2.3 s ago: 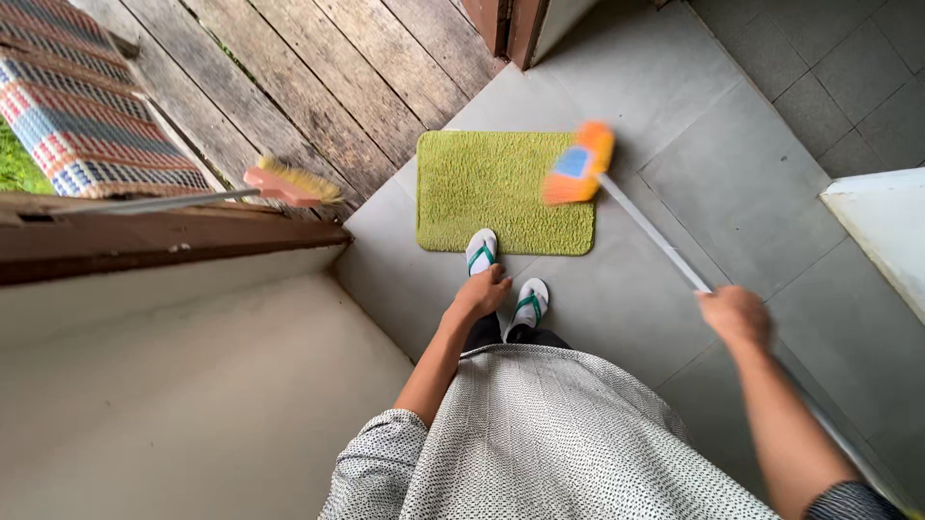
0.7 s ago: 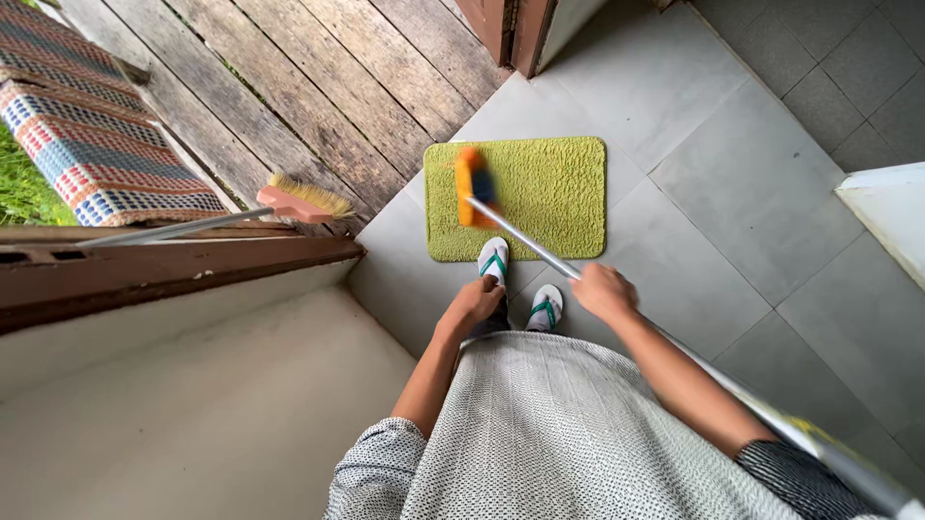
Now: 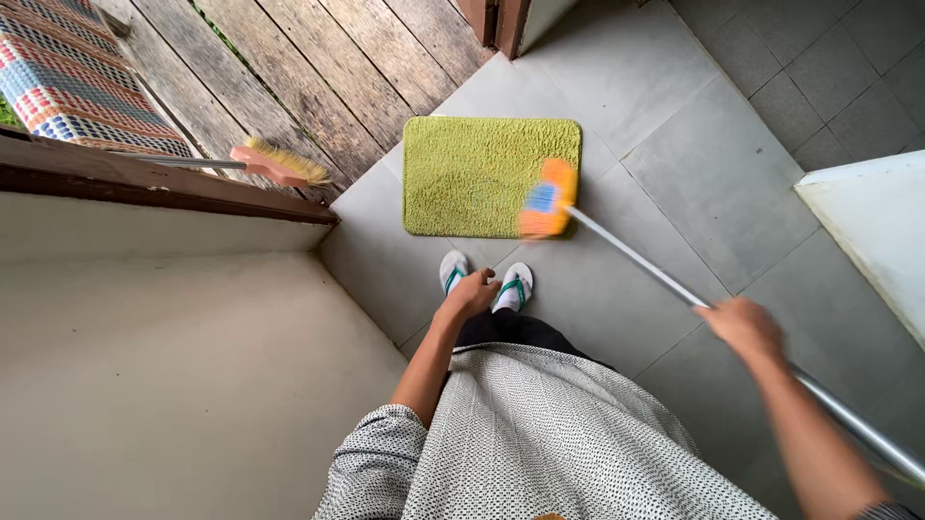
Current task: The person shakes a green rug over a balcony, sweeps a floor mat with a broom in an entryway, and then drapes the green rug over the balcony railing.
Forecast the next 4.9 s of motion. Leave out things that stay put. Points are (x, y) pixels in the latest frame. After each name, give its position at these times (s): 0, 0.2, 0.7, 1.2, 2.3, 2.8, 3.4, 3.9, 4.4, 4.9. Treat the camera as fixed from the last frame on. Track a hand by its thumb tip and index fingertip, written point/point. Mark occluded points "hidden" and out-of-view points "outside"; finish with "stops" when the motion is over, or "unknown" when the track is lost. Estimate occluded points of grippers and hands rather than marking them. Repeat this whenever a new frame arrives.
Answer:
orange and blue broom with metal handle: (672, 285) (751, 295) (452, 321) (631, 335) (691, 224) (470, 195) (687, 195) (523, 240) (552, 88) (501, 159)
left hand: (499, 281)/(489, 273) (495, 289)/(487, 278) (419, 325)/(415, 315) (422, 323)/(421, 313) (451, 256)/(446, 249) (456, 230)/(447, 223) (484, 224)/(476, 216) (469, 243)/(460, 238) (443, 250)/(435, 247) (435, 245)/(428, 243)
right hand: (695, 309)/(717, 323) (768, 338)/(788, 352) (475, 344)/(487, 340) (643, 367)/(660, 379) (698, 264)/(707, 264) (484, 207)/(495, 213) (698, 222)/(710, 231) (556, 256)/(567, 254) (576, 110)/(592, 106) (533, 159)/(541, 149)

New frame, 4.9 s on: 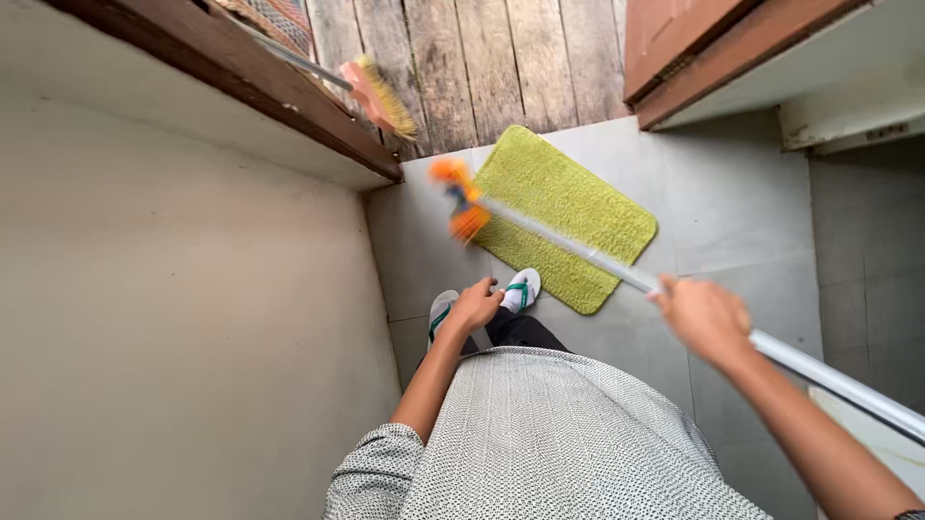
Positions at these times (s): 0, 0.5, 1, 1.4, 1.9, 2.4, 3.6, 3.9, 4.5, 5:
orange and blue broom with metal handle: (622, 270) (584, 260) (491, 285) (521, 250) (655, 339) (681, 371) (613, 302) (584, 281) (583, 268) (623, 319)
left hand: (504, 291)/(494, 280) (489, 299)/(479, 287) (560, 298)/(549, 293) (557, 294)/(563, 285) (557, 327)/(554, 302) (560, 305)/(554, 281) (528, 239)/(524, 226) (526, 232)/(521, 220) (518, 237)/(513, 226) (539, 245)/(534, 233)
right hand: (654, 293)/(664, 284) (616, 277)/(619, 277) (561, 337)/(582, 348) (575, 313)/(587, 318) (673, 389)/(670, 398) (682, 428)/(688, 430) (606, 343)/(612, 345) (590, 333)/(597, 330) (583, 309)/(587, 307) (624, 353)/(625, 354)

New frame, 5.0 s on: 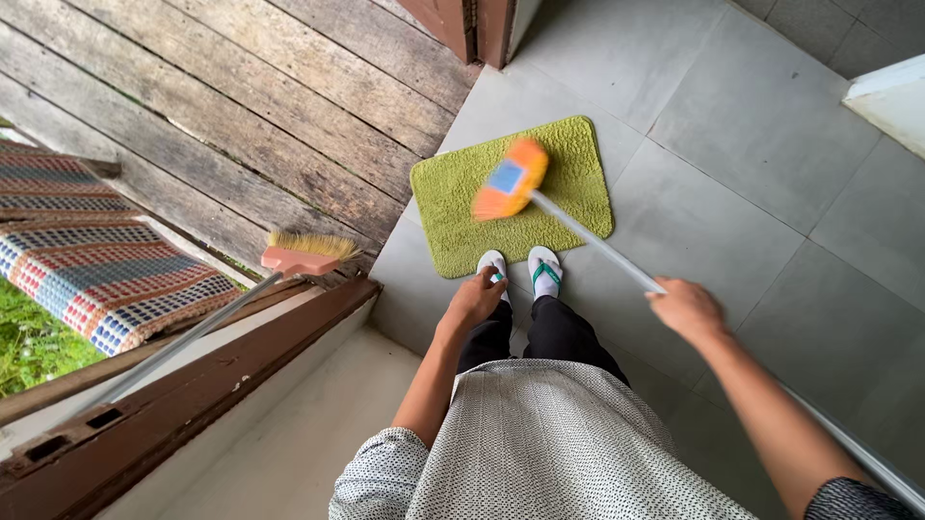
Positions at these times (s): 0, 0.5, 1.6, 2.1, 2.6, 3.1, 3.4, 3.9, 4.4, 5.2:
orange and blue broom with metal handle: (624, 264) (659, 231) (673, 187) (615, 301) (551, 183) (505, 263) (367, 279) (324, 381) (389, 379) (389, 379)
left hand: (504, 281)/(494, 269) (508, 280)/(498, 268) (540, 316)/(526, 306) (559, 360)/(545, 351) (522, 408)/(510, 397) (508, 382)/(471, 372) (428, 390)/(403, 390) (334, 420)/(335, 420) (395, 381)/(373, 403) (451, 297)/(434, 294)
right hand: (652, 293)/(655, 288) (687, 273)/(687, 262) (722, 242)/(721, 223) (689, 344)/(661, 324) (588, 227)/(586, 219) (528, 301)/(533, 302) (382, 423)/(379, 438) (429, 389)/(411, 382) (500, 316)/(493, 302) (453, 257)/(440, 256)

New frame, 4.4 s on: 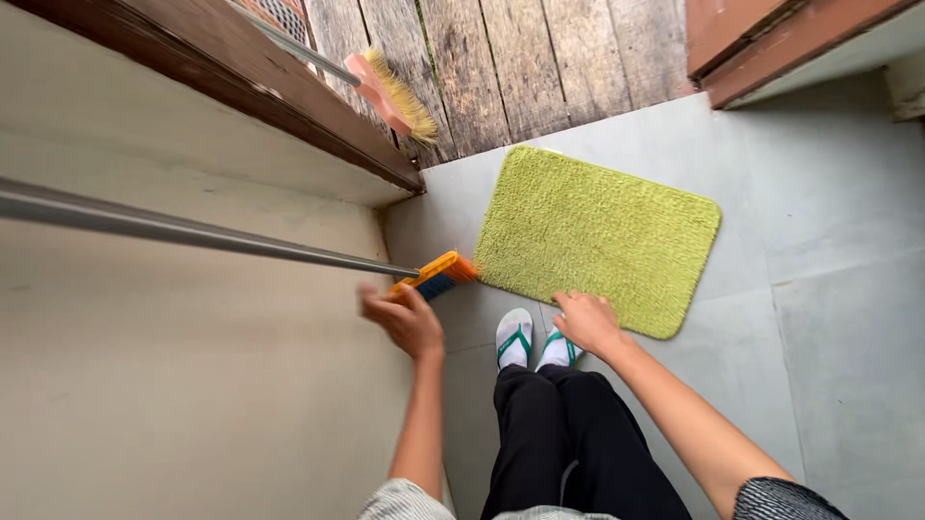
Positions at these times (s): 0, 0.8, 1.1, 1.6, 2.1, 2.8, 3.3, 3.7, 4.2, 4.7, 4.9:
green shaggy mat with black backing: (597, 240) (597, 240) (607, 237) (618, 234) (649, 194) (564, 210) stops
orange and blue broom with metal handle: (296, 251) (296, 251) (296, 251) (296, 251) (304, 257) (413, 213) (726, 460) (693, 405) outside (640, 291) (814, 418)
left hand: (401, 283)/(360, 282) (482, 261)/(469, 244) (479, 262)/(464, 248) (477, 268)/(466, 255) (321, 247)/(288, 261) (449, 252)/(430, 247) (687, 419)/(699, 397) (571, 439)/(562, 413) (603, 411)/(586, 386) (531, 293)/(520, 271) (536, 282)/(524, 264)
right hand: (555, 319)/(558, 300) (511, 229)/(500, 218) (504, 225)/(485, 221) (527, 224)/(520, 225) (686, 217)/(674, 200) (739, 495)/(752, 484) (740, 484)/(746, 432) (722, 437)/(708, 422) outside (659, 336)/(652, 323) (844, 481)/(832, 496)

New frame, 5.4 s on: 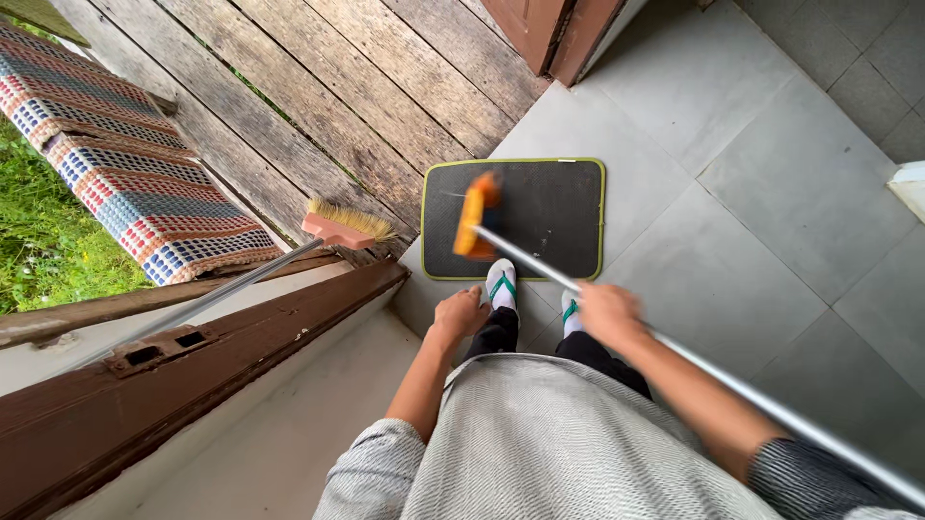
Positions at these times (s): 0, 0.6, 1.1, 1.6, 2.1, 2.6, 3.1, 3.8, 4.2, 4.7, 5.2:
green shaggy mat with black backing: (515, 220) (515, 220) (515, 220) (515, 220) (515, 220) (515, 220) (515, 220) (515, 220) (515, 220) (507, 209) (521, 97)
orange and blue broom with metal handle: (561, 279) (739, 260) (523, 244) (623, 269) (863, 268) (799, 93) (677, 14) (691, 46) stops
left hand: (489, 306)/(478, 295) (510, 293)/(499, 282) (483, 294)/(472, 285) (496, 291)/(485, 283) (527, 299)/(514, 290) (683, 219)/(660, 214) (664, 225)/(639, 225) (600, 244)/(590, 247) (565, 277)/(560, 278) (586, 273)/(579, 277) (541, 155)/(507, 150)
right hand: (586, 303)/(580, 290) (772, 298)/(776, 291) (545, 256)/(545, 252) (654, 286)/(649, 271) (923, 320)/outside outside outside (641, 167)/(642, 157) (591, 218)/(613, 211) (557, 206)/(559, 200) (510, 50)/(507, 36)

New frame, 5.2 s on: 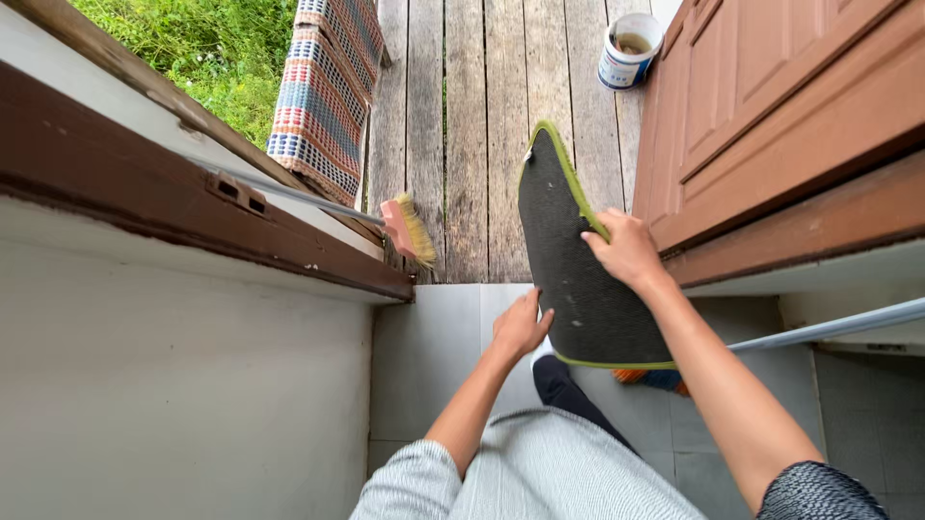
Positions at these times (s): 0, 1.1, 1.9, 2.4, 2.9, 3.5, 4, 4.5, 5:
green shaggy mat with black backing: (578, 267) outside outside outside outside outside outside outside outside
left hand: (552, 312)/(536, 289) outside outside outside outside outside outside outside outside
right hand: (587, 235)/(594, 226) outside outside outside outside outside outside outside outside

